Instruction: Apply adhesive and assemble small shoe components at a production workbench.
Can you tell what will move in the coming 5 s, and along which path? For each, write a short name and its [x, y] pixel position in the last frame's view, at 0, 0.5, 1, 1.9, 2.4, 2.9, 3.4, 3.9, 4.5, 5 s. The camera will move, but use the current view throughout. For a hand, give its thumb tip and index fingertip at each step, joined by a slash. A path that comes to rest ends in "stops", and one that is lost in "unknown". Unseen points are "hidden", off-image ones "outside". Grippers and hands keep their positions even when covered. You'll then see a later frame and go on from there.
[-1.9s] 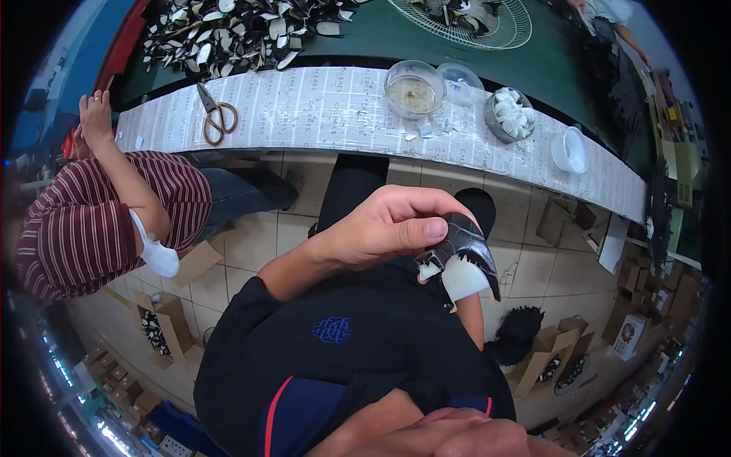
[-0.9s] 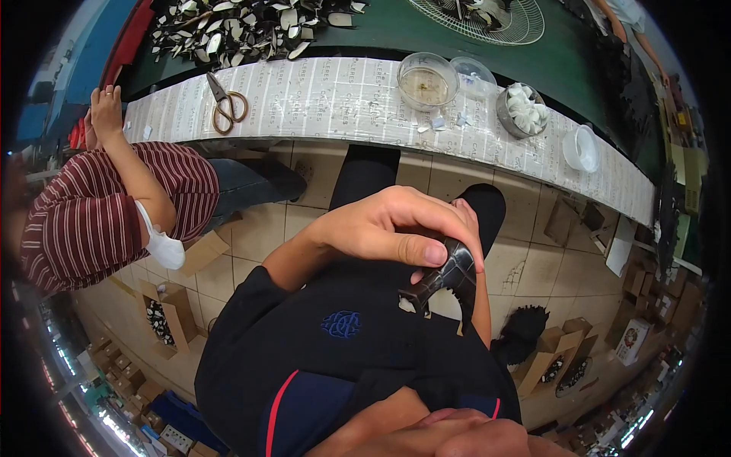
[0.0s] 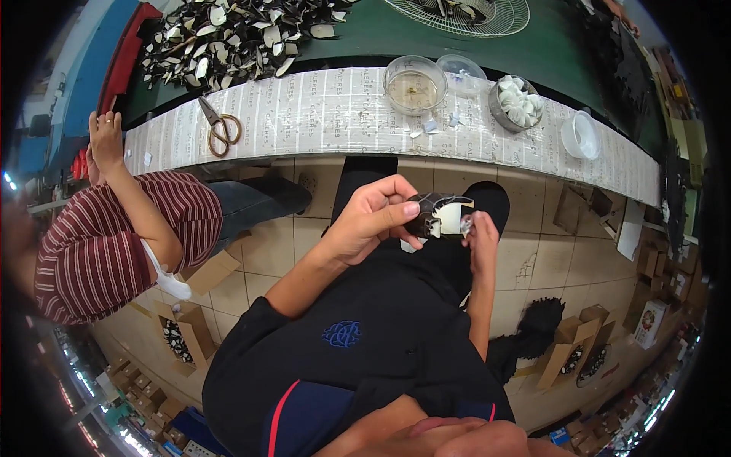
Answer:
black and white shoe heel piece: [439, 217] [443, 215] [437, 195] [438, 195] [440, 198] [441, 195] [371, 151] [371, 170] [386, 165] [376, 153]
metal clip with cotton pad: [467, 225] [496, 222] [499, 229] [477, 208] [485, 208] [518, 205] [460, 203] [456, 162] [431, 149] [457, 174]
left hand: [413, 205]/[417, 204] [423, 211]/[417, 209] [414, 183]/[411, 197] [415, 188]/[412, 198] [420, 190]/[411, 200] [421, 187]/[418, 194] [344, 142]/[356, 142] [353, 169]/[364, 165] [376, 175]/[371, 168] [363, 159]/[357, 161]
right hand: [479, 213]/[468, 220] [516, 233]/[515, 226] [523, 229]/[522, 239] [484, 220]/[491, 229] [489, 222]/[497, 228] [529, 221]/[528, 222] [474, 202]/[463, 203] [475, 164]/[468, 160] [446, 171]/[450, 160] [472, 186]/[471, 178]

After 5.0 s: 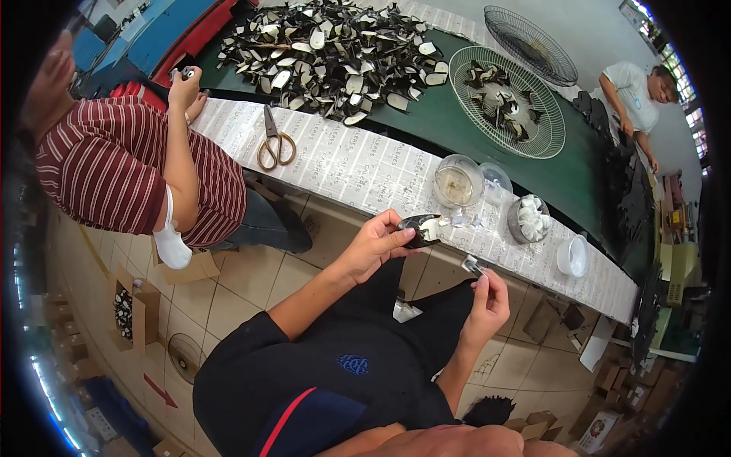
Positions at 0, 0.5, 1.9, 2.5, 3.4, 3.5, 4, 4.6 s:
black and white shoe heel piece: [421, 230] [426, 237] [434, 261] [450, 256] [389, 192] [345, 173] hidden hidden
metal clip with cotton pad: [474, 266] [455, 237] [463, 255] [474, 254] [483, 257] [478, 257] [465, 280] [477, 288]
left hand: [410, 231]/[403, 231] [417, 241]/[410, 235] [429, 263]/[419, 255] [433, 261]/[425, 254] [362, 196]/[366, 188] [320, 185]/[327, 173] [289, 163]/[298, 158] [356, 106]/[347, 100]
right hand: [483, 278]/[484, 272] [467, 251]/[469, 243] [469, 271]/[473, 263] [481, 269]/[484, 260] [496, 272]/[493, 261] [491, 273]/[488, 262] [477, 292]/[471, 288] [488, 300]/[482, 295]

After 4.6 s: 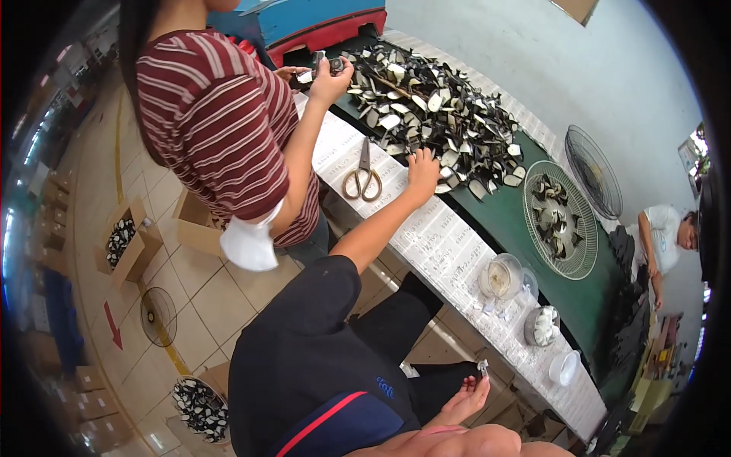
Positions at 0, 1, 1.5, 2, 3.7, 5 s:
black and white shoe heel piece: hidden [444, 275] [461, 295] [476, 315] stops
metal clip with cotton pad: [483, 368] [495, 328] [515, 296] [491, 323] [510, 322] [505, 316]
left hand: [440, 175]/[435, 167] [434, 272]/[442, 254] [452, 294]/[457, 288] [467, 317]/[467, 309] stops
right hand: [489, 380]/[485, 375] [506, 338]/[502, 332] [525, 304]/[525, 301] [491, 334]/[502, 330] [502, 335]/[512, 330] [498, 331]/[509, 326]

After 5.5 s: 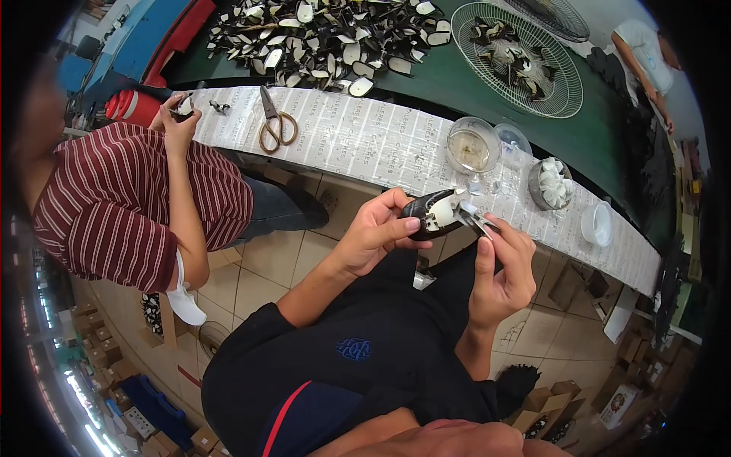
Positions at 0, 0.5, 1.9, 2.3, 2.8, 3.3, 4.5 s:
black and white shoe heel piece: [435, 214] [429, 211] [434, 210] [432, 210] [524, 109] hidden hidden
metal clip with cotton pad: [476, 219] [452, 221] [491, 217] [454, 218] [552, 238] [530, 229] [485, 204]
left hand: [416, 221]/[413, 214] [415, 215]/[409, 214] [416, 212]/[411, 212] [418, 211]/[413, 211] [524, 125]/[513, 102] [361, 91]/[350, 79] [400, 166]/[413, 164]
right hand: [479, 237]/[489, 228] [457, 244]/[468, 236] [493, 233]/[498, 226] [465, 239]/[470, 230] [557, 254]/[561, 248] [541, 243]/[542, 239] [497, 218]/[496, 210]

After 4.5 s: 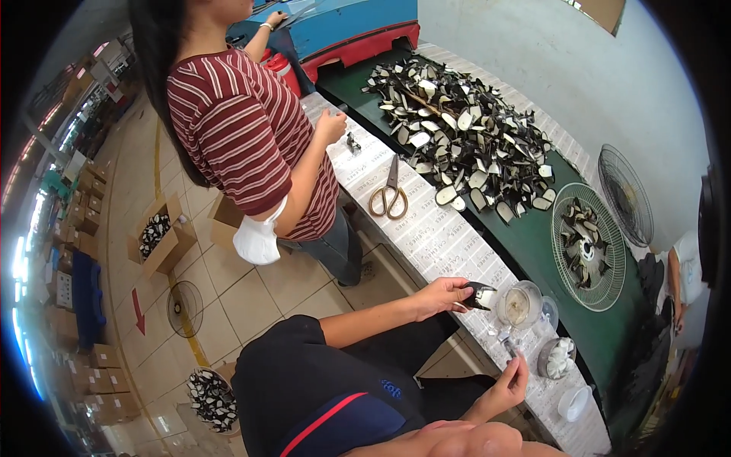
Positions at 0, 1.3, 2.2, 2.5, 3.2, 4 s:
black and white shoe heel piece: [479, 296] [489, 325] [419, 135] [394, 157] [282, 132] [537, 340]
metal clip with cotton pad: [511, 348] [514, 361] [475, 379] [480, 402] [478, 393] [503, 442]
left hand: [470, 290]/[477, 293] [480, 325]/[489, 319] [402, 130]/[412, 129] [385, 156]/[389, 155] [268, 142]/[273, 127] [527, 340]/[533, 330]
right hand: [514, 362]/[515, 357] [519, 376]/[522, 368] [482, 392]/[483, 388] [486, 414]/[487, 409] [484, 402]/[483, 397] [503, 451]/[505, 446]

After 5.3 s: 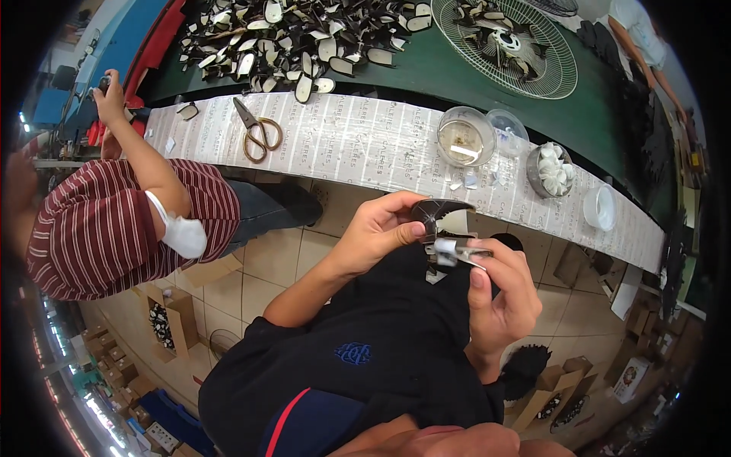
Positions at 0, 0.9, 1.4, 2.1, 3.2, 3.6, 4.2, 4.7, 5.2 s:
black and white shoe heel piece: [442, 223] [446, 227] [447, 230] [446, 242] [448, 232] stops
metal clip with cotton pad: [460, 251] [479, 221] [513, 234] [474, 239] [479, 247] [481, 245] [477, 246] [489, 247] [494, 246]
left hand: [422, 226]/[433, 204] [430, 236]/[435, 223] [429, 234]/[435, 224] [435, 244]/[442, 236] [434, 234]/[439, 227] [434, 232]/[440, 225] stops
right hand: [469, 266]/[480, 257] [473, 244]/[485, 231] [508, 255]/[521, 243] [471, 265]/[485, 249] [481, 267]/[491, 256] [482, 265]/[494, 255] [476, 265]/[488, 257] [490, 266]/[503, 258] [494, 266]/[506, 258]

